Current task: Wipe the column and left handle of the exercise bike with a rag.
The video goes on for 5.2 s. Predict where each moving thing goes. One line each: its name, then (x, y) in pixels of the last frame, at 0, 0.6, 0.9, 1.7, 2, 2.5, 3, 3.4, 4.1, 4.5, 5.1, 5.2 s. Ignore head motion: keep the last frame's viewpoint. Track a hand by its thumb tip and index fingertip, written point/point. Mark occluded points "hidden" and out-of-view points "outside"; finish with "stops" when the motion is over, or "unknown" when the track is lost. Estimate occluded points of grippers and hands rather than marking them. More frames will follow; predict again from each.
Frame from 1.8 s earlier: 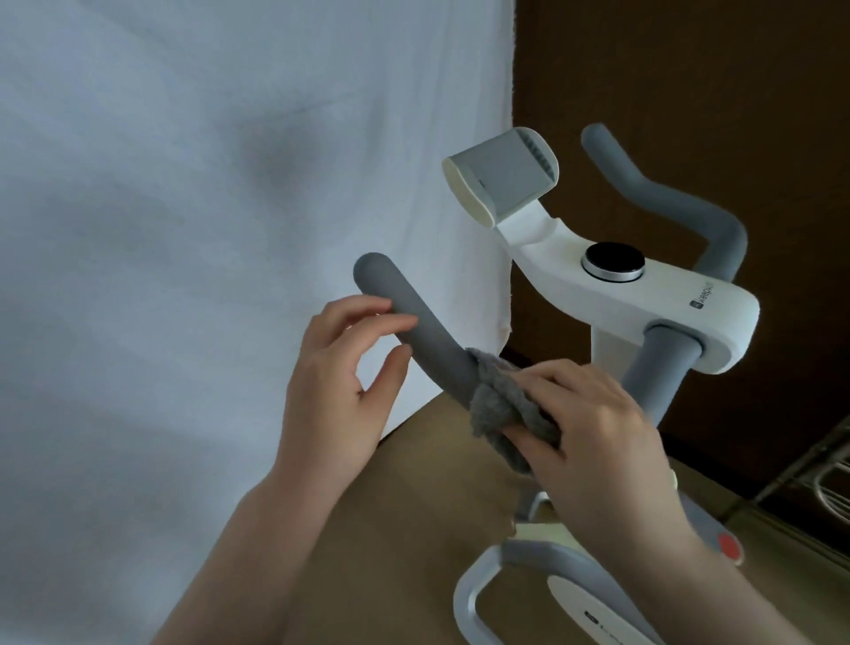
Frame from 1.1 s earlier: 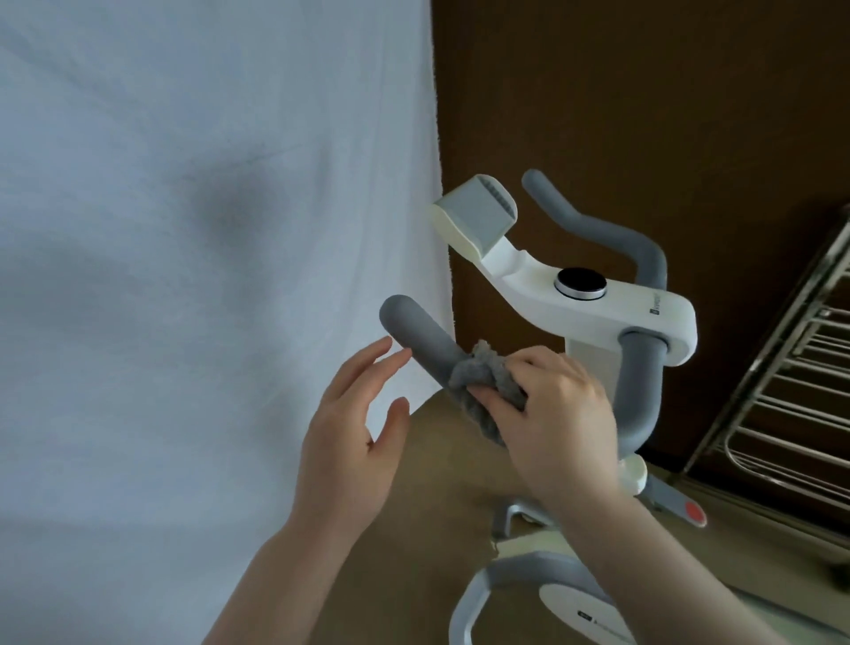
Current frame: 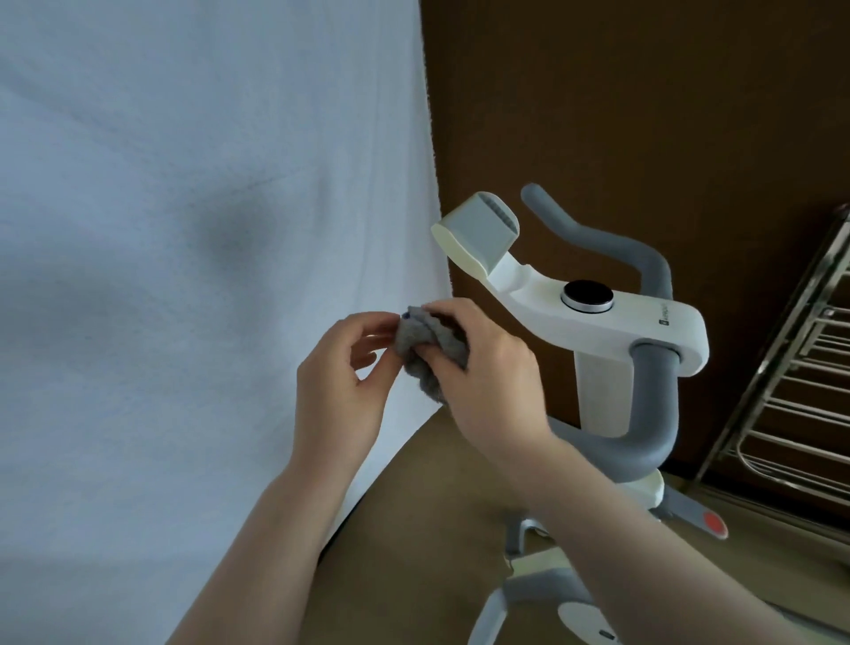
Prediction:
gray cleaning rag: (428, 344) (426, 344) (492, 388) (524, 417) (583, 442) (622, 444) (645, 443) (646, 400) (658, 373) (678, 389) (683, 400) (671, 390)
left hand: (401, 342)/(400, 321) (398, 372)/(405, 326) (434, 386)/(433, 336) (508, 435)/(497, 373) (539, 448)/(519, 387) (629, 465)/(593, 420) (636, 467)/(604, 424) (662, 450)/(649, 434) (669, 414)/(674, 409) (674, 413)/(671, 407) (678, 420)/(676, 410) (673, 424)/(670, 408)
right hand: (419, 339)/(423, 313) (415, 345)/(429, 322) (487, 387)/(488, 374) (531, 426)/(512, 411) (579, 413)/(559, 411) (623, 419)/(599, 421) (643, 432)/(620, 433) (660, 388)/(626, 380) (670, 382)/(660, 348) (679, 395)/(683, 364) (672, 406)/(671, 373) (671, 388)/(664, 358)

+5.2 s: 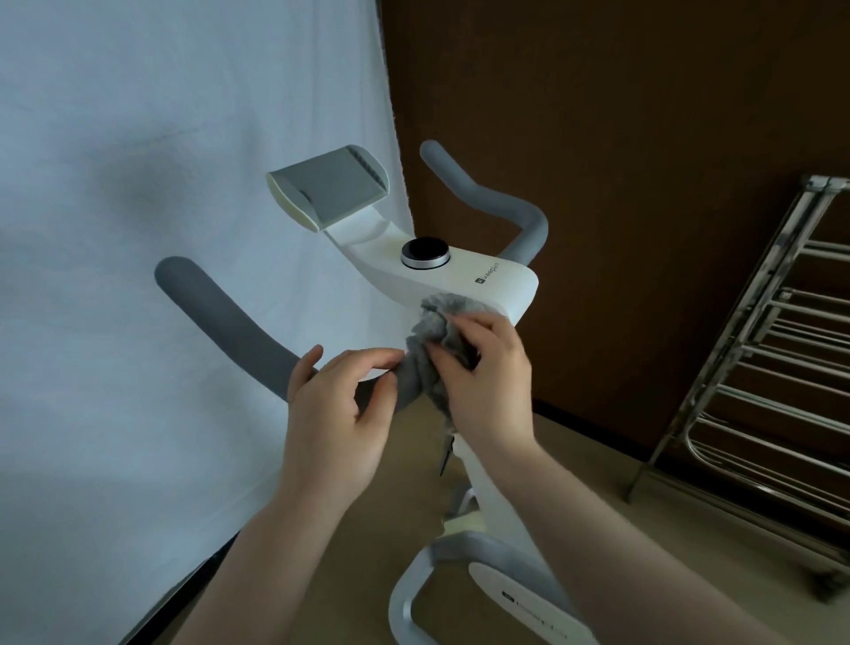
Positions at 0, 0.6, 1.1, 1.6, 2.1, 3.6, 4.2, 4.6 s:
gray cleaning rag: (441, 343) (361, 365) (323, 363) (270, 342) (284, 337) (248, 340) (294, 364) (356, 377)
left hand: (390, 370)/(410, 357) (268, 400)/(286, 370) (230, 389)/(250, 353) (202, 358)/(240, 334) (185, 337)/(203, 318) (180, 305)/(177, 271) (240, 345)/(272, 325) (304, 391)/(310, 360)
right hand: (436, 341)/(443, 312) (354, 338)/(375, 353) (302, 362)/(334, 343) (262, 330)/(286, 324) (274, 324)/(291, 337) (256, 365)/(252, 314) (307, 390)/(307, 343) (371, 389)/(361, 350)

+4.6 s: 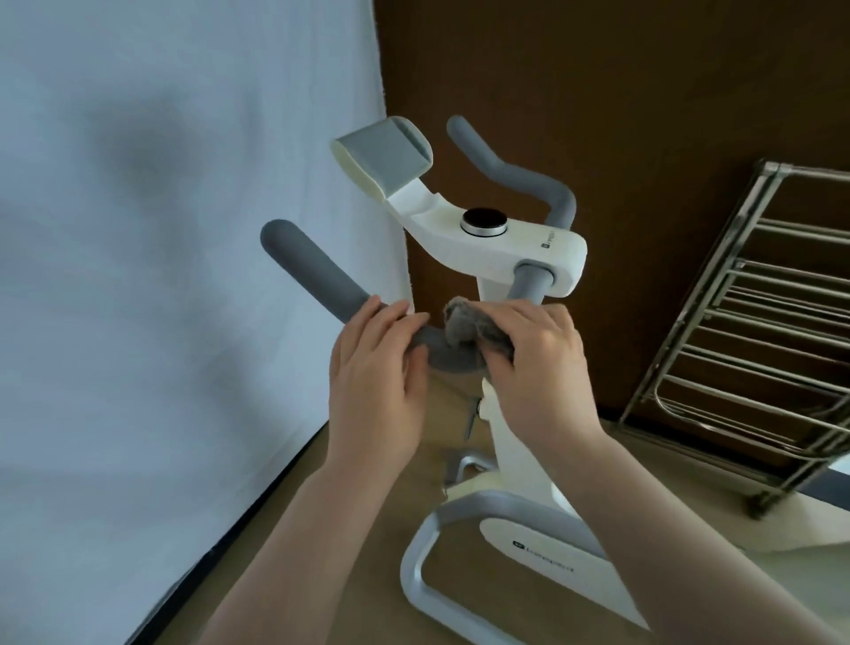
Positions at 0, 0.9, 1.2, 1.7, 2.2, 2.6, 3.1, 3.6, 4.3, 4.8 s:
gray cleaning rag: (473, 328) (506, 318) (519, 299) (549, 293) (544, 319) (511, 311) (504, 320) (525, 296) (503, 340) (508, 338)
left hand: (426, 344)/(420, 317) (451, 345)/(446, 326) (511, 338)/(502, 328) (481, 369)/(471, 334) (488, 382)/(476, 331) (476, 377)/(467, 333) (444, 356)/(441, 327) (459, 342)/(448, 328) (489, 350)/(466, 330) (486, 364)/(466, 325)
right hand: (489, 339)/(477, 304) (526, 343)/(503, 300) (540, 326)/(511, 287) (551, 295)/(554, 255) (541, 312)/(550, 277) (514, 315)/(495, 279) (505, 304)/(494, 280) (528, 276)/(520, 254) (501, 325)/(487, 304) (504, 330)/(485, 309)

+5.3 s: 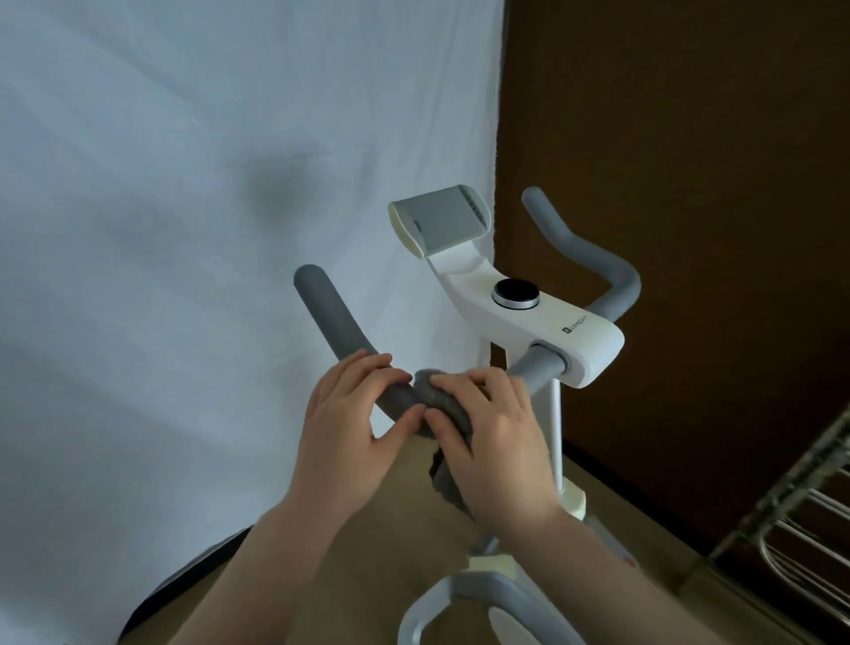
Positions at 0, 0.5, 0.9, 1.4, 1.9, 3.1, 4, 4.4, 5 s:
gray cleaning rag: (444, 414) (438, 410) (480, 382) (536, 367) (497, 400) (376, 386) (358, 354) (335, 322) (317, 299)
left hand: (421, 406)/(409, 379) (401, 404)/(407, 379) (403, 396)/(415, 383) (446, 396)/(460, 405) (444, 397)/(456, 400) (343, 397)/(338, 342) (304, 338)/(317, 310) (304, 314)/(307, 281) (293, 308)/(288, 262)
right hand: (439, 405)/(437, 382) (426, 397)/(434, 376) (481, 367)/(494, 349) (537, 371)/(550, 347) (490, 396)/(495, 369) (362, 377)/(356, 355) (346, 331)/(345, 314) (324, 296)/(324, 280) (311, 270)/(307, 257)

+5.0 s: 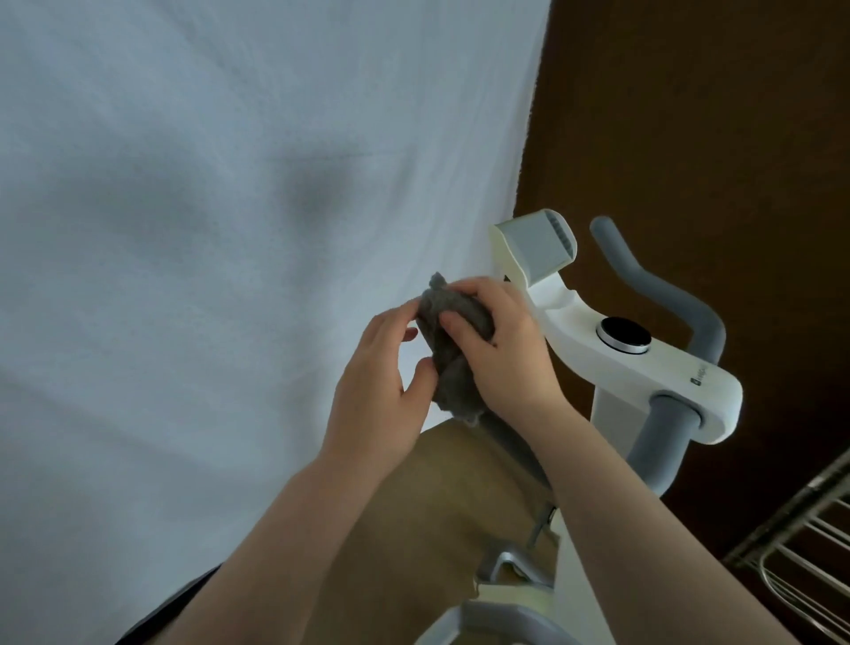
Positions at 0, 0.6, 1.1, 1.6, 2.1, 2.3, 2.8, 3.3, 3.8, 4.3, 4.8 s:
gray cleaning rag: (453, 342) (511, 420) (599, 457) (662, 458) (680, 433) (669, 446) (664, 445) (659, 470) (638, 480) (598, 481) (622, 493)
left hand: (428, 352)/(426, 296) (486, 404)/(481, 377) (585, 457)/(605, 458) (629, 473)/(625, 468) (643, 480)/(636, 474) (647, 480)/(639, 474) (641, 480)/(639, 476) (643, 491)/(629, 478) (589, 470)/(570, 444) (580, 479)/(560, 444) (584, 486)/(563, 444)
right hand: (448, 307)/(442, 291) (510, 385)/(503, 369) (610, 440)/(592, 419) (666, 440)/(659, 412) (688, 418)/(678, 392) (671, 432)/(661, 410) (663, 454)/(658, 422) (662, 445)/(660, 417) (643, 453)/(638, 424) (603, 471)/(609, 438) (635, 488)/(654, 449)

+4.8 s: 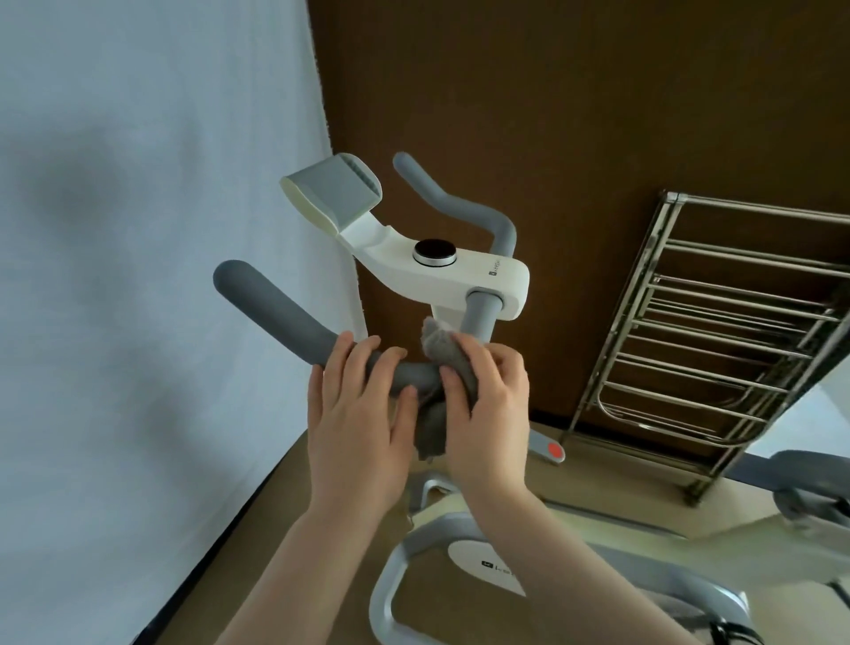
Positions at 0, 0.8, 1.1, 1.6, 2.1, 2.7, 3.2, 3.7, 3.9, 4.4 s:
gray cleaning rag: (445, 375) (491, 318) (491, 307) (484, 324) (449, 382) (352, 362) (314, 355) (272, 320) (306, 344) (431, 366)
left hand: (410, 380)/(395, 356) (476, 355)/(468, 345) (478, 345)/(468, 344) (476, 358)/(457, 350) (411, 374)/(366, 341) (336, 359)/(319, 328) (267, 352)/(271, 303) (268, 343)/(247, 275) (275, 340)/(259, 285) (374, 344)/(370, 312)
right hand: (452, 368)/(458, 332) (499, 324)/(505, 294) (495, 309)/(498, 279) (487, 312)/(474, 291) (454, 356)/(429, 343) (347, 340)/(337, 334) (311, 339)/(318, 312) (269, 300)/(273, 277) (318, 332)/(307, 312) (427, 339)/(413, 319)

